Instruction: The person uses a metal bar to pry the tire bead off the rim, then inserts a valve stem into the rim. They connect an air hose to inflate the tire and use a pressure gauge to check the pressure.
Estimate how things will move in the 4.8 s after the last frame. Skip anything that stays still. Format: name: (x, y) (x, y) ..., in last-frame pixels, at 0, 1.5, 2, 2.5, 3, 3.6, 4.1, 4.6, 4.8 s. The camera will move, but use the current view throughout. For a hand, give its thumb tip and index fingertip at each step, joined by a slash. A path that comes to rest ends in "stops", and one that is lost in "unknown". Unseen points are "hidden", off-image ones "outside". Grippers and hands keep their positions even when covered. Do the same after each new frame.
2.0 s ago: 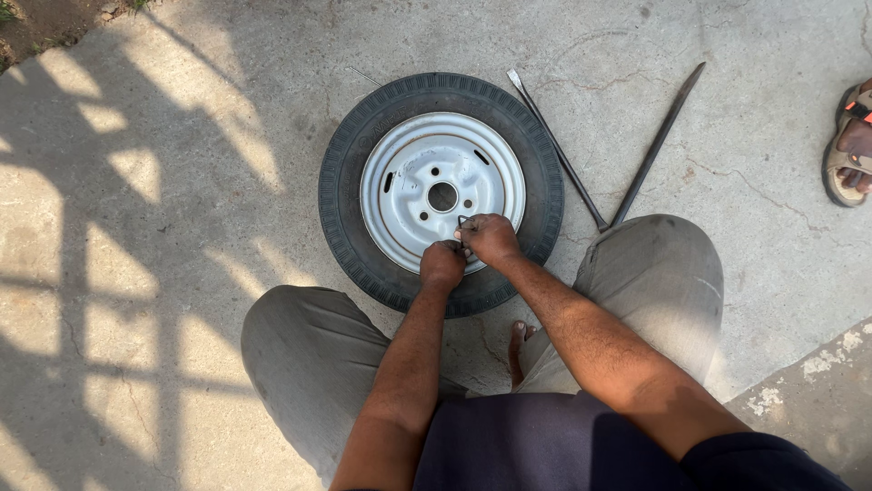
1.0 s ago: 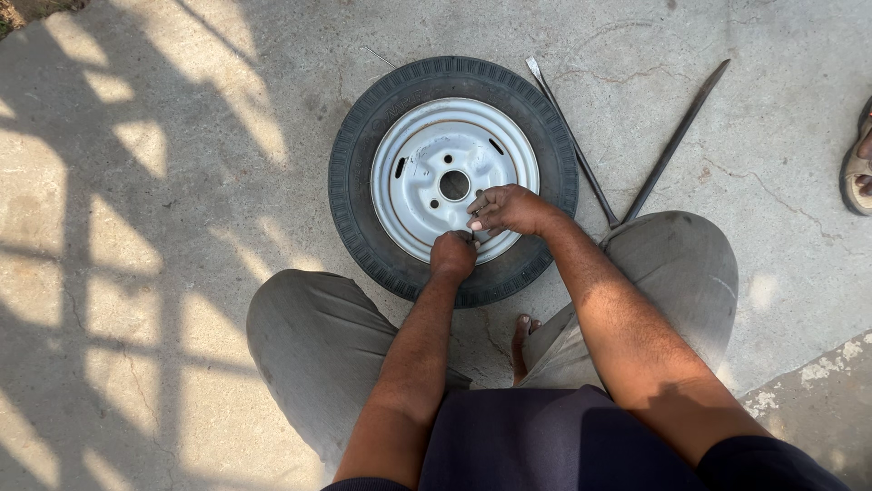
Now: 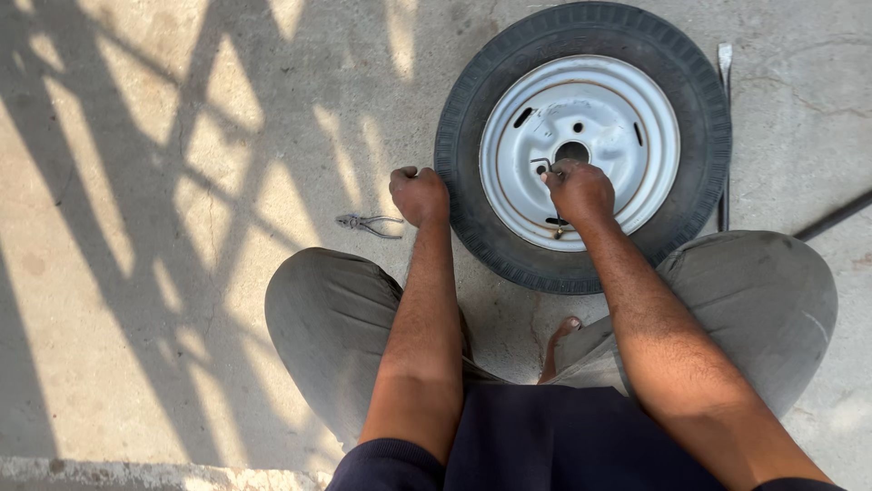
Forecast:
metal pliers: (367, 224) (513, 72) (514, 82) (516, 80) (469, 59) (723, 238) (764, 205) stops
thin wire hook: outside outside outside outside (567, 105) (764, 197) (712, 204) stops
left hand: (426, 174)/(414, 175) (513, 99)/(479, 59) (513, 96)/(478, 66) (513, 93)/(476, 62) (486, 69)/(454, 70) (644, 308)/(648, 231) (630, 294)/(648, 226) (622, 284)/(640, 230) (630, 282)/(645, 229)
right hand: (543, 178)/(554, 175) (595, 127)/(596, 129) (577, 2)/outside outside (560, 108)/(550, 129) (750, 209)/(749, 222) (681, 210)/(692, 227) (698, 204)/(702, 234) (695, 203)/(701, 233)

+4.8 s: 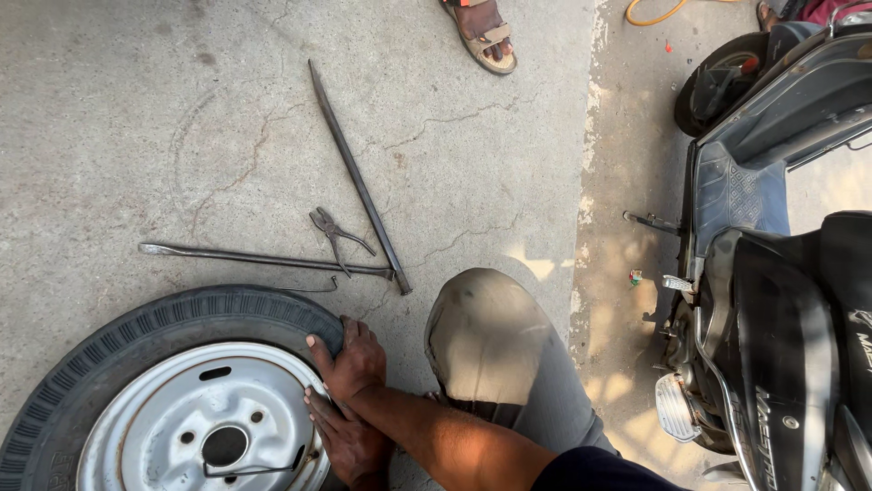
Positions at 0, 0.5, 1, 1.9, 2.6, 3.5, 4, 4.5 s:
black tire on white steel rim: (198, 423) (198, 423) (198, 423) (225, 434) (205, 419) (194, 424) stops
left hand: (380, 399)/(327, 383) (382, 388)/(325, 374) (383, 406)/(315, 385) outside outside (249, 439)/(215, 467) unknown
right hand: (310, 341)/(346, 317) (310, 335)/(345, 312) (311, 332)/(344, 315) (307, 375)/(341, 306) (286, 356)/(335, 306) (319, 372)/(337, 320) (322, 397)/(337, 336) (329, 382)/(328, 341)

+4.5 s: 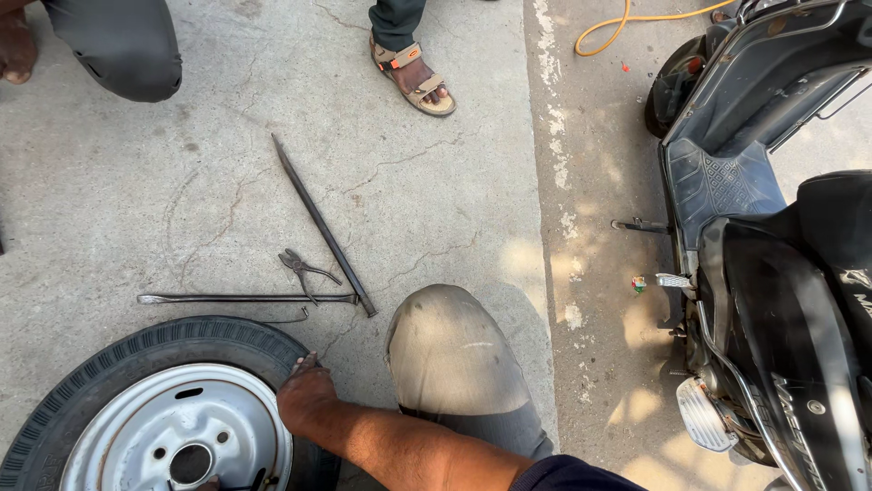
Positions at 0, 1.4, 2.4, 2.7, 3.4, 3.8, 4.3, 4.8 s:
right hand: (300, 401)/(299, 364) (300, 395)/(303, 358) (305, 409)/(304, 358) (303, 411)/(304, 356) (269, 338)/(276, 308) (454, 218)/(458, 210) (510, 291)/(519, 299) (466, 293)/(471, 288)

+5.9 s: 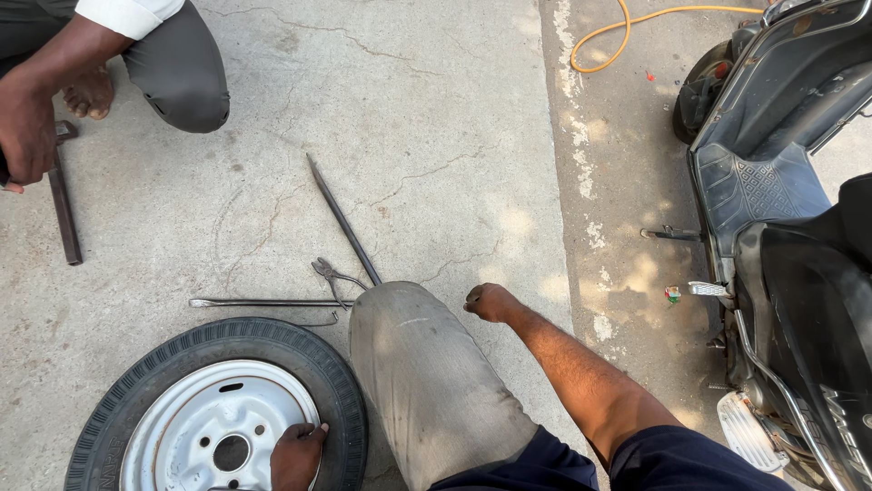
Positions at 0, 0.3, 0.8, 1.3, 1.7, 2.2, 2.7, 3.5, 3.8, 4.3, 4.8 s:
left hand: (324, 425)/(310, 430) (323, 425)/(310, 430) (322, 425)/(311, 432) (322, 425)/(311, 431) (329, 426)/(309, 430) (340, 422)/(307, 424) (312, 423)/(288, 432) (310, 416)/(301, 411) (313, 405)/(305, 402) (309, 389)/(293, 397) (313, 412)/(305, 400)
right hand: (465, 307)/(469, 302) (465, 310)/(469, 306) (465, 318)/(469, 313) (464, 321)/(467, 316) (449, 307)/(448, 306) (302, 279)/(301, 269) (306, 406)/(307, 387) (446, 202)/(444, 198) (538, 186)/(533, 184) (657, 134)/(648, 136) (642, 122)/(631, 123)

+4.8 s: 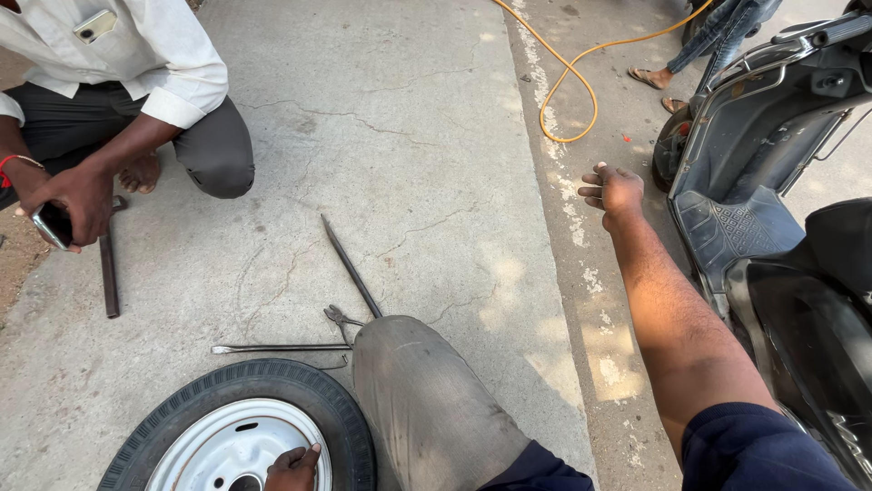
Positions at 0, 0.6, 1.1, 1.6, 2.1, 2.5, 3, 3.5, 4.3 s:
yellow air hose with inflator nozzle: (570, 65) (570, 65) (570, 65) (570, 65) (570, 65) (602, 55) (480, 127) (295, 415) (230, 439)
left hand: (324, 451)/(317, 440) (317, 450)/(307, 452) (309, 470)/(319, 444) (315, 465)/(323, 437) unknown
right hand: (603, 167)/(595, 169) (603, 152)/(590, 160) (623, 137)/(598, 149) (640, 120)/(604, 134) (690, 78)/(653, 103) (586, 97)/(576, 107) (451, 163)/(454, 168) (297, 486)/(302, 490) (190, 378)/(214, 398)

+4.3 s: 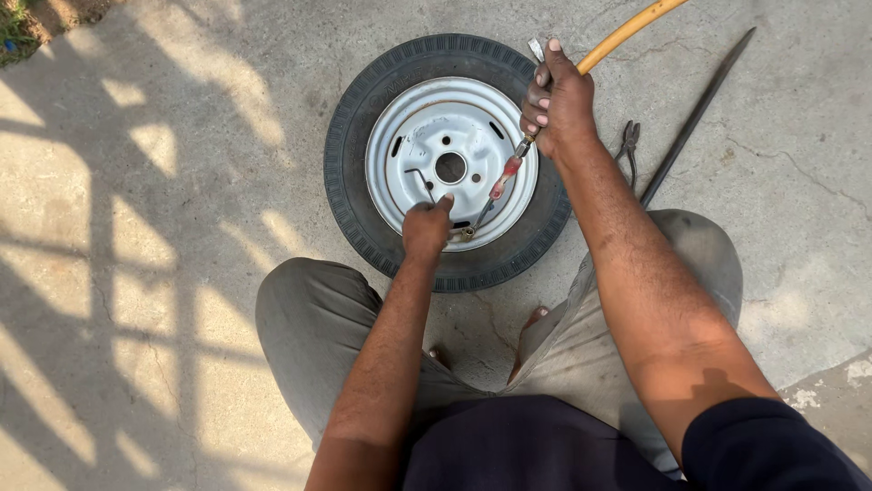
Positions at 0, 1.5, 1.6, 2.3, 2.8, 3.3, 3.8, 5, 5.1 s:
yellow air hose with inflator nozzle: (534, 130) (501, 122) (501, 121) (495, 127) (488, 128) (483, 130) stops
left hand: (454, 195)/(449, 214) (469, 215)/(464, 236) stops
right hand: (555, 38)/(542, 79) (521, 44)/(517, 80) (520, 45)/(516, 80) (511, 43)/(509, 79) (505, 42)/(503, 77) (498, 42)/(498, 78) (495, 42)/(495, 77) stops

